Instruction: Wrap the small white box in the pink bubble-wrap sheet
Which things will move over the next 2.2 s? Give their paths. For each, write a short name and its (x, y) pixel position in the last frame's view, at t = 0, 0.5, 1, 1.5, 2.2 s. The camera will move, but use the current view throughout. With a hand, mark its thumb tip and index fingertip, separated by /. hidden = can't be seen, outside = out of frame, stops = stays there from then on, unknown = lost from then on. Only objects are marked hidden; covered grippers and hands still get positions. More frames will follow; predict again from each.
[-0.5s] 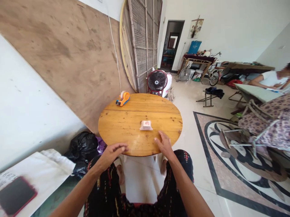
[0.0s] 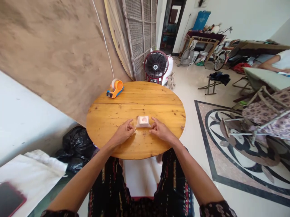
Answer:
left hand: (135, 129)/(133, 119) (139, 124)/(142, 119) (139, 120)/(139, 113) (138, 121)/(141, 120) (137, 122)/(141, 116)
right hand: (151, 131)/(152, 117) (149, 124)/(146, 118) (148, 125)/(147, 112) (146, 123)/(144, 117) (148, 124)/(146, 116)

